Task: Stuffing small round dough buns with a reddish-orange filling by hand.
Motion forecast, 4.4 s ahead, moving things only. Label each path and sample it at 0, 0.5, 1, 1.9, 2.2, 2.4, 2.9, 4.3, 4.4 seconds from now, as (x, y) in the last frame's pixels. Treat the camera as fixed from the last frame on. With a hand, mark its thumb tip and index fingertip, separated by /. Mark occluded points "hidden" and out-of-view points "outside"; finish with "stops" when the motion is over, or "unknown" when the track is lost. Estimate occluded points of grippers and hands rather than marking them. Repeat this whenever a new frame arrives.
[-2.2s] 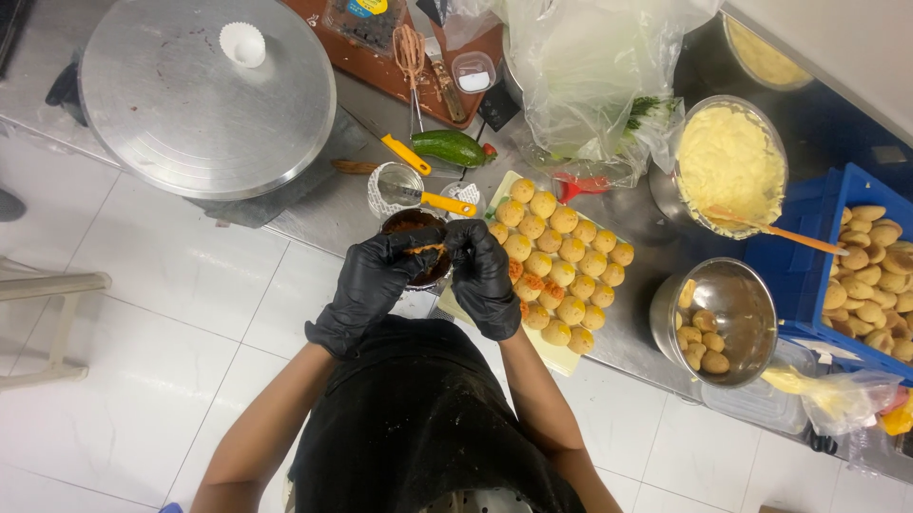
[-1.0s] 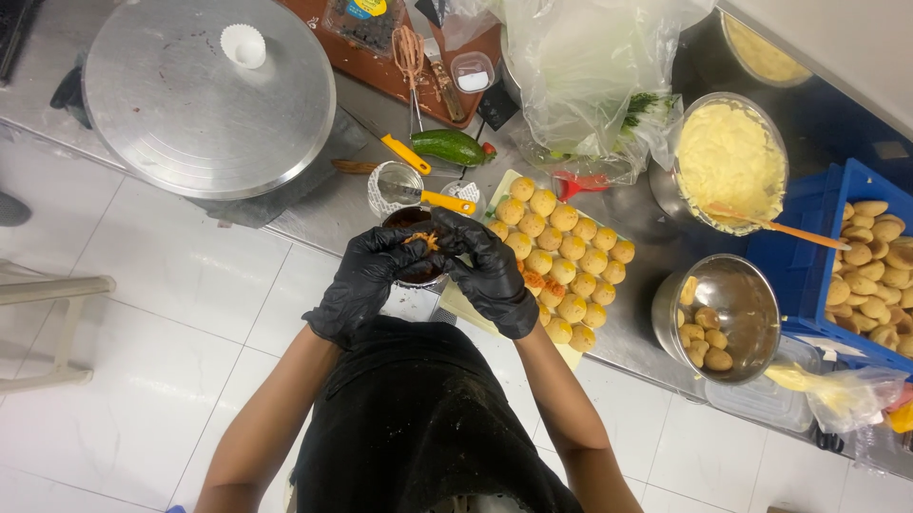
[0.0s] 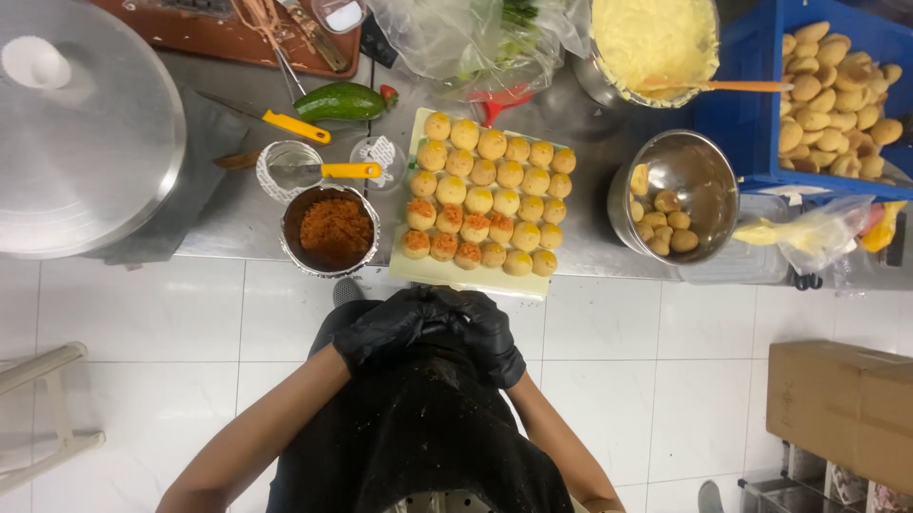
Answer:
clump of orange shredded filling: hidden hidden hidden hidden hidden hidden (350, 241) (297, 240) (303, 239)
left hand: (439, 310)/(454, 296) (456, 296)/(476, 292) (404, 298)/(416, 288) (367, 315)/(381, 298) (340, 313)/(352, 301) (278, 306)/(291, 287) (252, 266)/(269, 249) (298, 257)/(295, 227) (294, 249)/(303, 229)
right hand: (455, 324)/(447, 295) (499, 256)/(500, 243) (504, 259)/(501, 243) (375, 267)/(358, 245) (341, 245)/(328, 237) (352, 234)/(337, 222) (348, 241)/(336, 229) (339, 254)/(324, 227) (337, 248)/(324, 224)

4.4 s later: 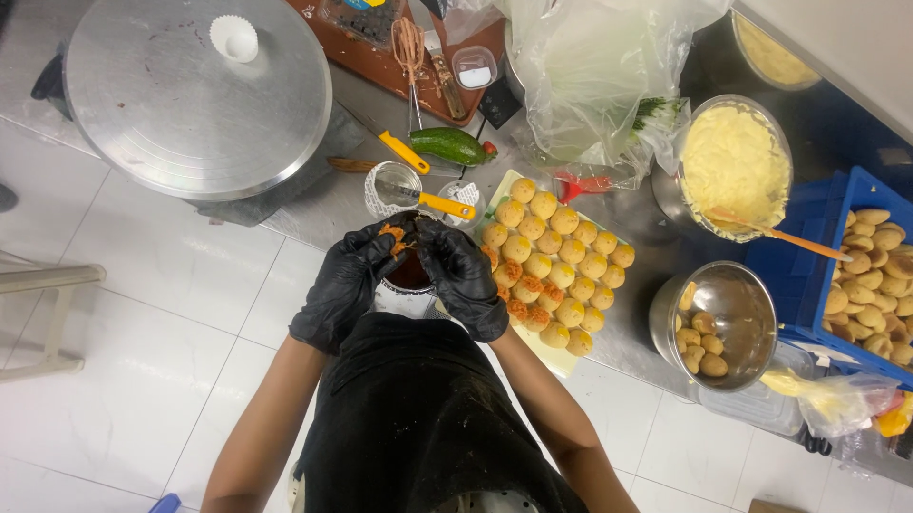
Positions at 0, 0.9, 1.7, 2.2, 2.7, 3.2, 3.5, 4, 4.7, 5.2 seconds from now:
clump of orange shredded filling: (392, 235) (385, 238) (406, 240) (574, 320) (566, 322) (568, 332) stops
clump of orange shredded filling: hidden hidden hidden hidden hidden hidden hidden hidden (421, 262) (418, 244)
left hand: (387, 241)/(397, 226) (389, 250)/(391, 233) (407, 262)/(412, 246) (502, 317)/(512, 292) (499, 310)/(508, 280) (482, 300)/(490, 271) (448, 278)/(457, 250) (350, 240)/(361, 219) (415, 274)/(413, 242) (408, 253)/(411, 243)
right hand: (425, 253)/(423, 229) (427, 260)/(429, 233) (418, 259)/(408, 244) (572, 330)/(584, 310) (583, 328)/(580, 309) (585, 333)/(581, 312) (590, 336)/(585, 322) (421, 267)/(410, 242) (443, 267)/(428, 242) (435, 266)/(432, 237)

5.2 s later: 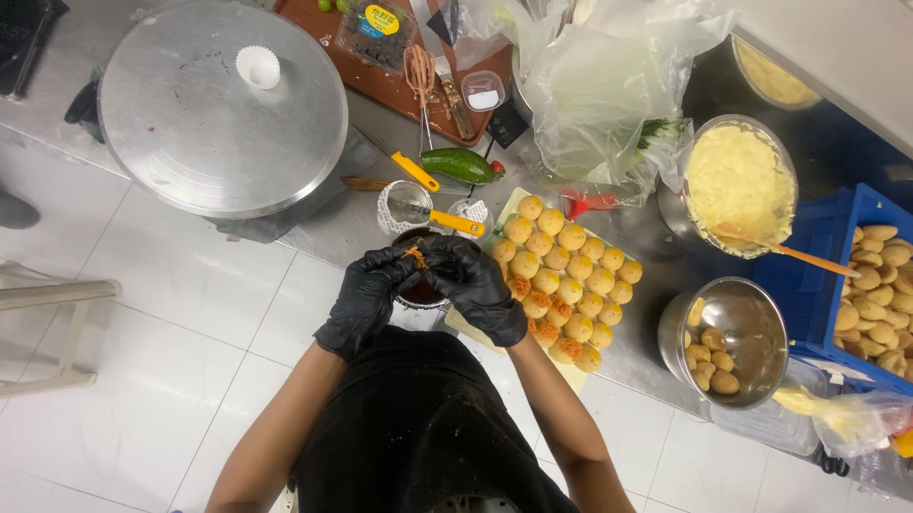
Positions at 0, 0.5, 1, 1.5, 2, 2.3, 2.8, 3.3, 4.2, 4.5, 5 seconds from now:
left hand: (406, 264)/(409, 255) (403, 253)/(423, 245) (411, 256)/(421, 242) (400, 263)/(420, 241) (420, 270)/(427, 241) (419, 268)/(430, 252) (416, 262)/(429, 241) (432, 280)/(441, 266) (486, 350)/(504, 316) (523, 322)/(538, 329) (509, 310)/(531, 306)
right hand: (431, 277)/(429, 248) (445, 266)/(444, 244) (427, 277)/(432, 244) (430, 283)/(420, 251) (441, 283)/(421, 257) (443, 286)/(436, 251) (433, 278)/(423, 248) (452, 293)/(432, 258) (489, 354)/(483, 329) (573, 341)/(577, 326) (598, 330)/(592, 309)

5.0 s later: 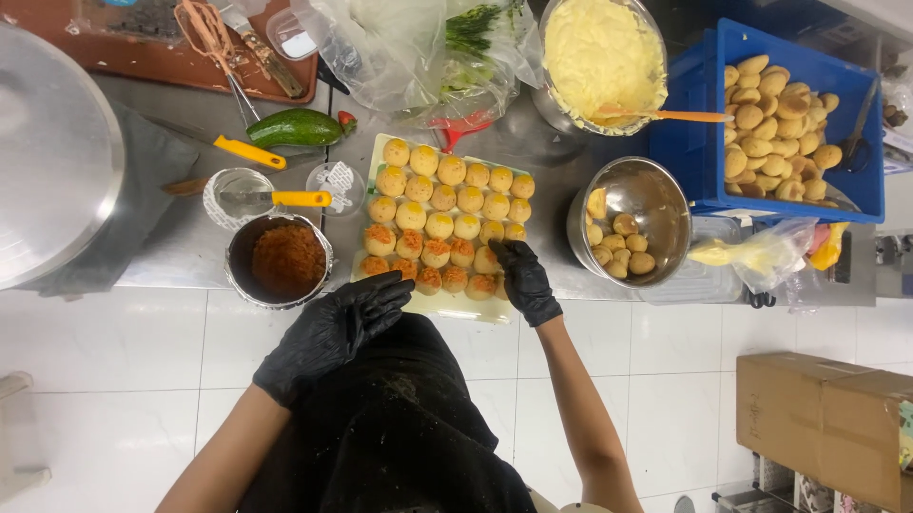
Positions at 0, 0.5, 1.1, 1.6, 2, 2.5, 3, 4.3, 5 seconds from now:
clump of orange shredded filling: hidden hidden hidden (255, 287) (269, 281) (269, 279) (281, 274) (242, 291) (249, 286)
left hand: (368, 295)/(398, 280) (364, 323)/(377, 278) (172, 284)/(222, 253) (124, 325)/(167, 294) (283, 295)/(262, 250) (286, 286)/(286, 270) (280, 297)/(274, 274) (259, 286)/(264, 265) (259, 287)/(267, 265)
right hand: (508, 265)/(494, 247) (504, 263)/(493, 249) (296, 288)/(277, 278) (274, 277)/(265, 269) (318, 271)/(306, 256) (307, 287)/(287, 254) (321, 266)/(305, 248) (293, 291)/(273, 247) (308, 282)/(290, 257)

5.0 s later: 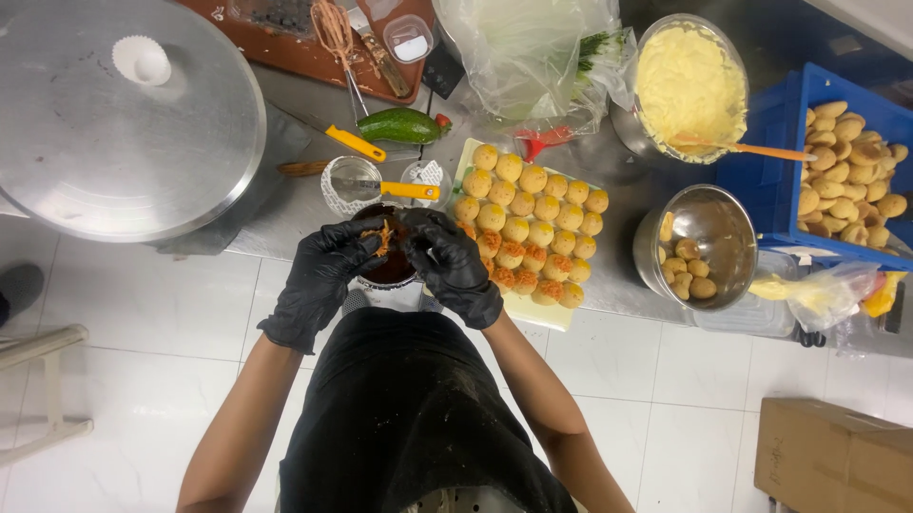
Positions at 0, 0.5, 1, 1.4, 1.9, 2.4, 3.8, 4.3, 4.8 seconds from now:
clump of orange shredded filling: (381, 237) (416, 253) (520, 275) (576, 288) (576, 291) (580, 288) (570, 292) stops
left hand: (372, 243)/(378, 226) (411, 255)/(420, 242) (525, 326)/(540, 308) (578, 297)/(582, 272) (579, 294)/(589, 269) (578, 289)/(598, 261) (365, 259)/(332, 233) (339, 261)/(326, 239) (375, 259)/(358, 213)
right hand: (411, 246)/(402, 220) (421, 276)/(424, 233) (534, 336)/(535, 313) (588, 299)/(594, 276) (588, 298)/(588, 282) (601, 298)/(598, 281) (496, 276)/(484, 258) (337, 258)/(344, 242) (385, 246)/(371, 224)

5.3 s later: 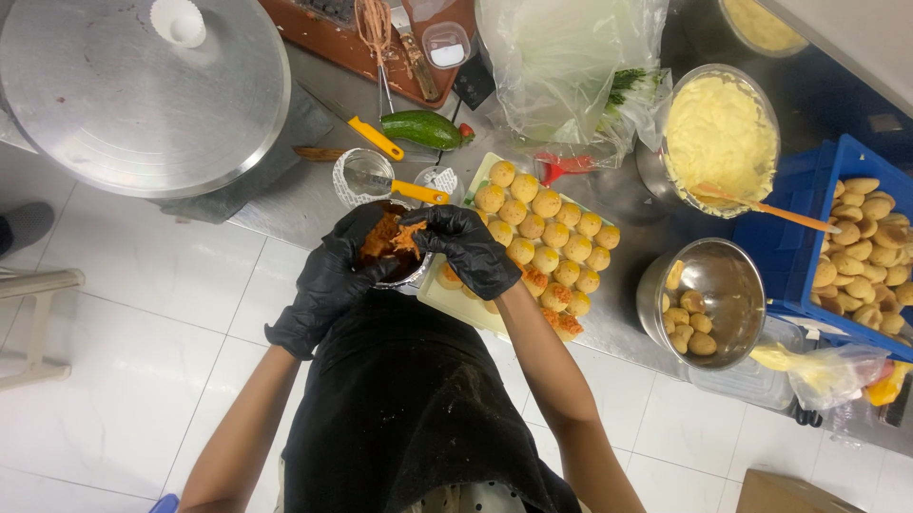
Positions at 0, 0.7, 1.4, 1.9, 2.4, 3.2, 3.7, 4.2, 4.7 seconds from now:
clump of orange shredded filling: (397, 237) (379, 239) (379, 249) (504, 279) (589, 299) (586, 289) (585, 300) stops
left hand: (393, 262)/(377, 209) (378, 253)/(380, 236) (373, 259)/(375, 240) (450, 306)/(462, 255) (577, 306)/(584, 281) (578, 287)/(585, 278) (587, 272)/(597, 258) (400, 242)/(387, 205) (358, 268)/(351, 252)
right hand: (415, 240)/(404, 225) (405, 256)/(388, 231) (391, 268)/(379, 232) (460, 322)/(453, 296) (589, 314)/(599, 294) (597, 299)/(596, 285) (605, 296)/(611, 279) (597, 306)/(597, 288) (373, 258)/(366, 248)

